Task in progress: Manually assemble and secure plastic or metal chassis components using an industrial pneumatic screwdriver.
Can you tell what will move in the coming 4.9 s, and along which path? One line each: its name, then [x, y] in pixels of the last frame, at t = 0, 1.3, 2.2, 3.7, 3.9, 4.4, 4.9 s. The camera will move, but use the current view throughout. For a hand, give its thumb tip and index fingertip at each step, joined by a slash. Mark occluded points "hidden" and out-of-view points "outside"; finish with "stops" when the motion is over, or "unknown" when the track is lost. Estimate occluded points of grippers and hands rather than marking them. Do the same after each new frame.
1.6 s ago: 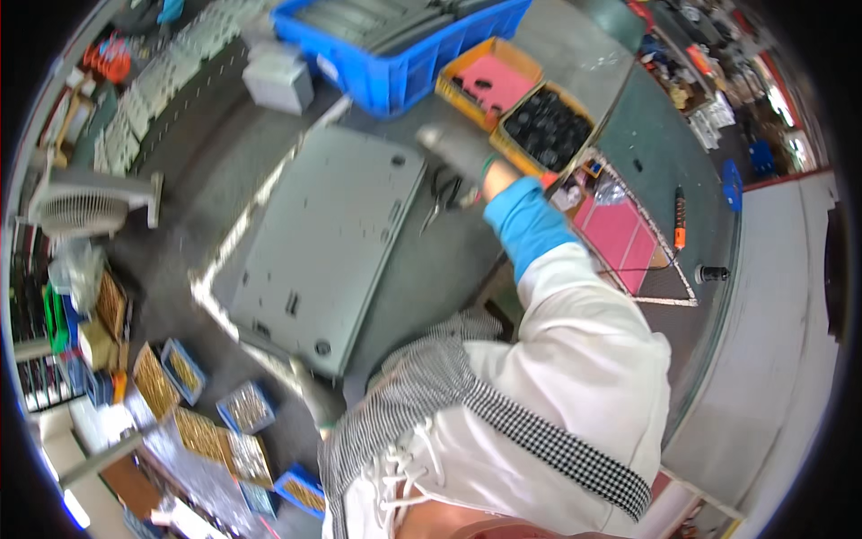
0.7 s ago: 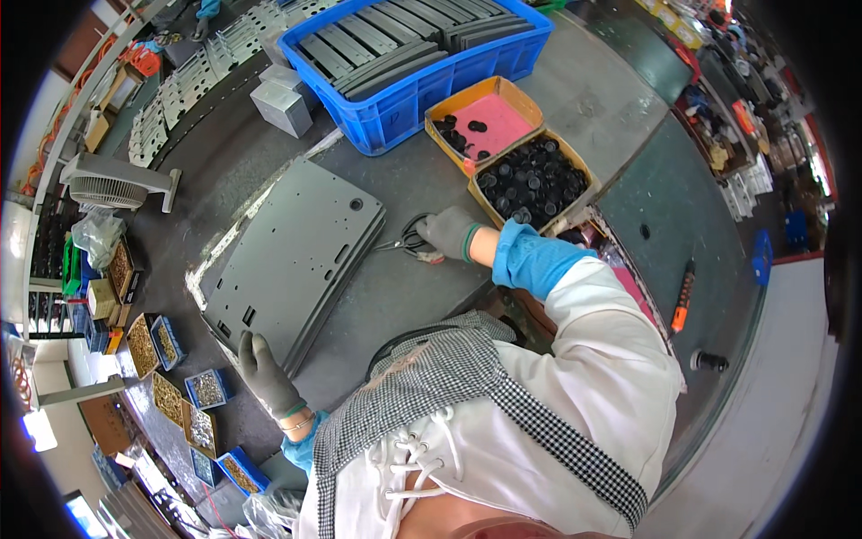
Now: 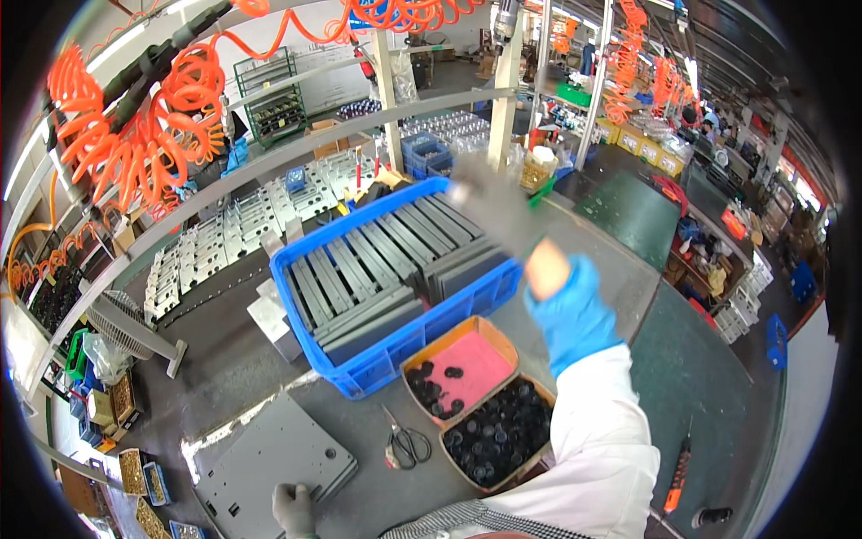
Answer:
pneumatic screwdriver: [506, 19] [460, 253] outside outside outside outside outside
left hand: [301, 487]/[297, 489] [303, 473]/[303, 483] [195, 527]/[194, 527] outside/[240, 531] outside/[241, 533] outside/[253, 538] outside
right hand: [451, 193]/[458, 165] [532, 194]/[529, 149] outside/[227, 518] [210, 531]/[196, 503] [214, 529]/[202, 501] [226, 536]/[217, 506] [224, 536]/[215, 508]

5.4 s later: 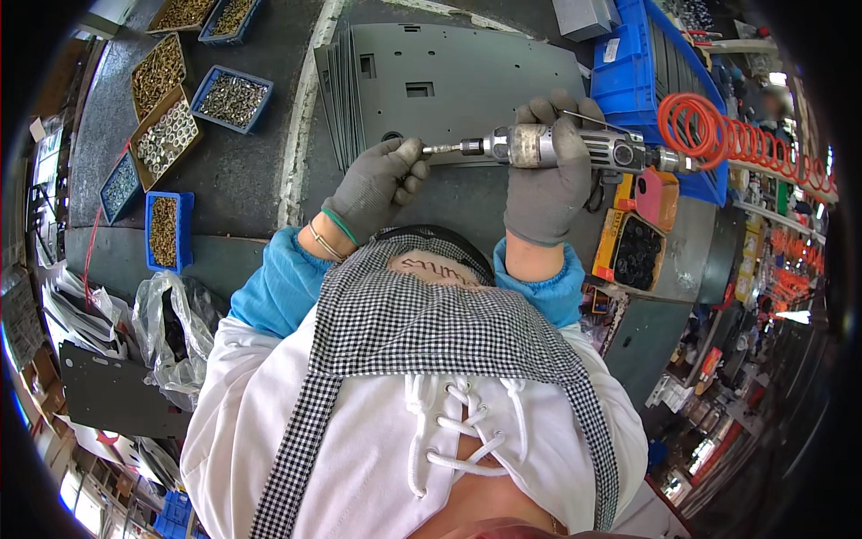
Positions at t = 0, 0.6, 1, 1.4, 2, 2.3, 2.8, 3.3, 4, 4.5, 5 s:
pneumatic screwdriver: [559, 147] [537, 144] [484, 134] [453, 127] [647, 177] [594, 202] [596, 160] [596, 160] [596, 160] [596, 160] hidden
gray metal chassis panel: [465, 89] [465, 89] [459, 92] [455, 90] [472, 87] [460, 83] [461, 81] [451, 71] [463, 70] [475, 33] [484, 92]
left hand: [414, 141]/[424, 155] [422, 150]/[429, 143] [366, 121]/[356, 106] [376, 128]/[354, 108] [359, 112]/[347, 104] [332, 99]/[327, 93] [342, 91]/[346, 96] [339, 91]/[350, 96] [336, 85]/[348, 84] [308, 71]/[325, 62] [321, 60]/[336, 16]
right hand: [564, 130]/[586, 98] [480, 130]/[515, 91] [444, 125]/[469, 86] [439, 112]/[458, 81] [643, 152]/[670, 126] [577, 189]/[591, 181] [580, 164]/[589, 155] [441, 107]/[426, 97] [560, 159]/[551, 143] [605, 119]/[603, 103] [626, 118]/[655, 106]

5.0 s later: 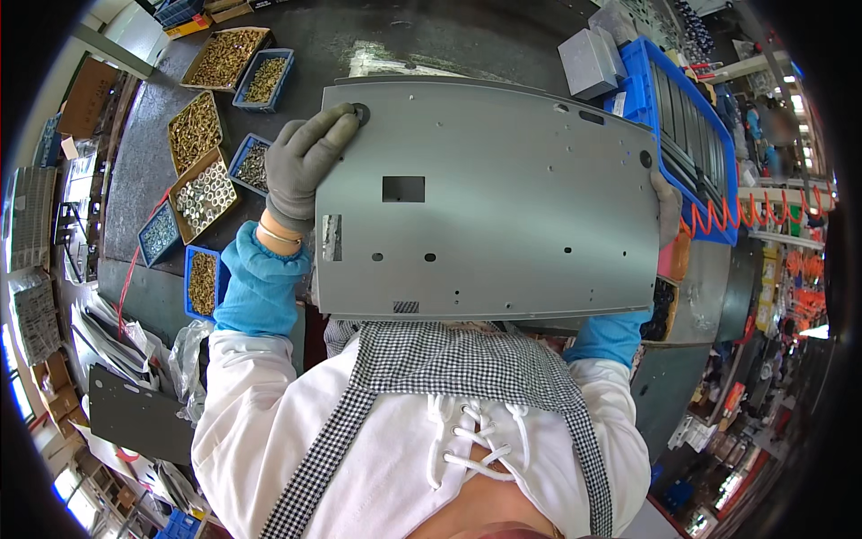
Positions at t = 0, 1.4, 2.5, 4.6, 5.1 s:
gray metal chassis panel: [488, 199] [444, 36] stops
aluminum block: [583, 63] [583, 63] [583, 63] [253, 6] [116, 118]
aluminum block: [605, 57] [605, 57] [608, 65] outside outside
left hand: [349, 153]/[360, 115] [358, 27]/[350, 31] [523, 36]/[494, 26] outside/[232, 25] [125, 119]/[117, 145]
right hand: [626, 189]/[652, 174] [521, 71]/[523, 73] [583, 83]/[588, 87] [553, 6]/outside outside

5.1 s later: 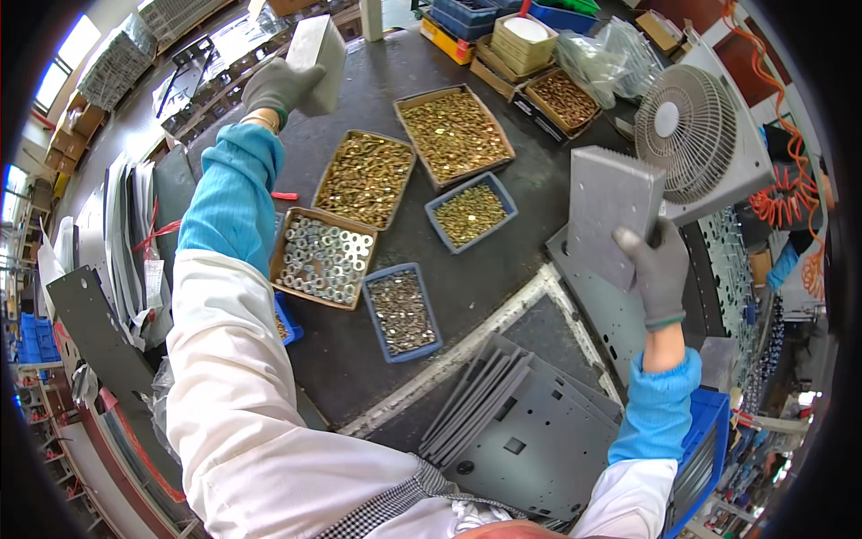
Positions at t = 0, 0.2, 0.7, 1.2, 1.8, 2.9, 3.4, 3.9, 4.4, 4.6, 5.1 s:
pneumatic screwdriver: hidden hidden hidden hidden hidden outside outside outside [551, 532] [554, 523] outside
aluminum block: [317, 62] [292, 108] [298, 99] [313, 72] [348, 58] [350, 89] stops
aluminum block: [613, 216] [534, 131] [365, 84] [341, 95] [361, 82] stops
left hand: [322, 71]/[292, 81] [306, 112]/[279, 116] [317, 107]/[285, 113] [315, 93]/[295, 100] [338, 63]/[319, 69] [482, 388]/[467, 368] [470, 418]/[467, 398] [483, 479]/[494, 483] [482, 480]/[494, 483] [482, 477]/[492, 475] [495, 472]/[500, 478]
right hand: [621, 232]/[641, 217] [546, 136]/[563, 136] [350, 72]/[388, 80] [343, 72]/[362, 98] [370, 140]/[391, 128] [589, 478]/[580, 471] [583, 509]/[581, 498] [536, 523]/[525, 496] [542, 518]/[554, 522] [539, 510]/[555, 519] outside

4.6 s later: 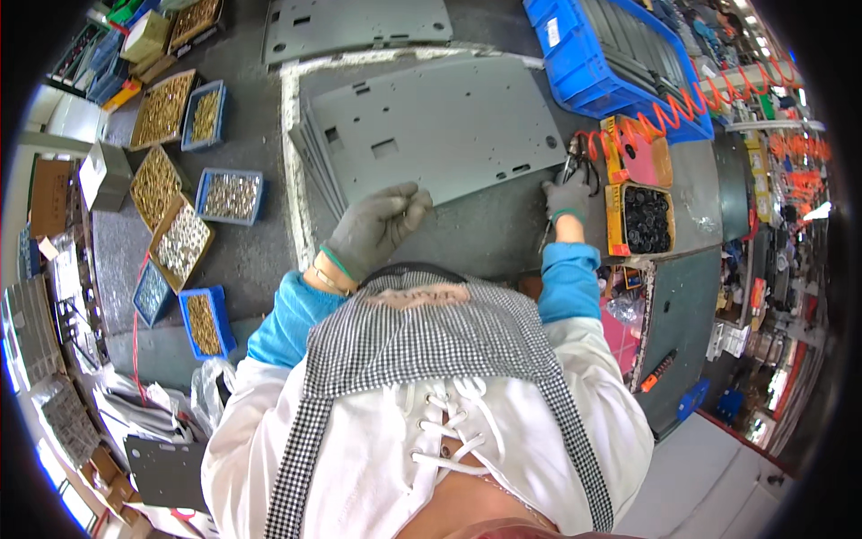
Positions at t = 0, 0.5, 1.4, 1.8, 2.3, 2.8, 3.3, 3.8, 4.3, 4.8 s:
pneumatic screwdriver: [567, 175] [647, 184] [508, 156] [473, 171] [428, 185] [423, 179] [603, 187] [547, 190] [592, 198] outside
gray metal chassis panel: [431, 131] [431, 131] [431, 131] [431, 131] [424, 130] [425, 128] [437, 141] [440, 127] [471, 101] [231, 11]
left hand: [399, 196]/[418, 189] [392, 178]/[416, 179] [397, 190]/[409, 197] [399, 198]/[407, 188] [344, 170]/[319, 159] [350, 178]/[334, 179] [335, 153]/[327, 149] [408, 194]/[405, 182] outside [144, 39]/outside
right hand: [551, 186]/[576, 178] [659, 189]/[664, 142] [508, 137]/[521, 104] [438, 168]/[464, 128] [404, 183]/[417, 149] [402, 177]/[417, 140] [591, 174]/[601, 142] [545, 180]/[543, 168] [530, 186]/[554, 138] [272, 281]/[212, 216]

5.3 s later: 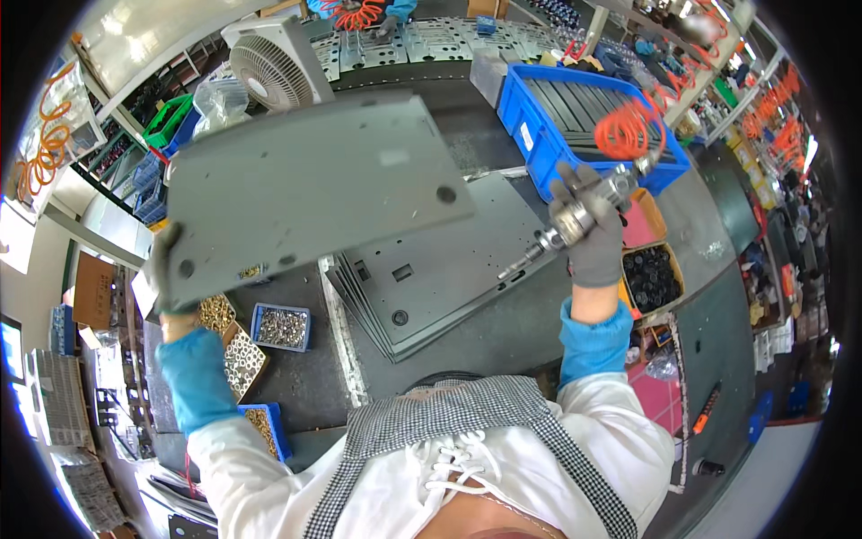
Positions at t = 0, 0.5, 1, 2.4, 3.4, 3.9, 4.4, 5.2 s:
pneumatic screwdriver: [586, 212] [579, 249] [544, 229] [591, 344] [583, 349] [580, 284] [573, 280] hidden
gray metal chassis panel: [317, 189] [365, 155] [364, 160] [384, 150] [379, 145] [364, 164] [368, 162] [357, 155]
left hand: [173, 228]/[186, 221] [291, 169]/[301, 168] [294, 169]/[301, 173] [348, 187]/[335, 183] [339, 188]/[331, 183] [272, 192]/[279, 202] [300, 192]/[290, 206] [292, 188]/[292, 199]
right hand: [591, 197]/[581, 167] [586, 238]/[589, 222] [549, 226]/[554, 209] [591, 353]/[587, 335] [591, 365]/[585, 351] [568, 303]/[590, 280] [584, 245]/[590, 229] [438, 144]/[439, 150]

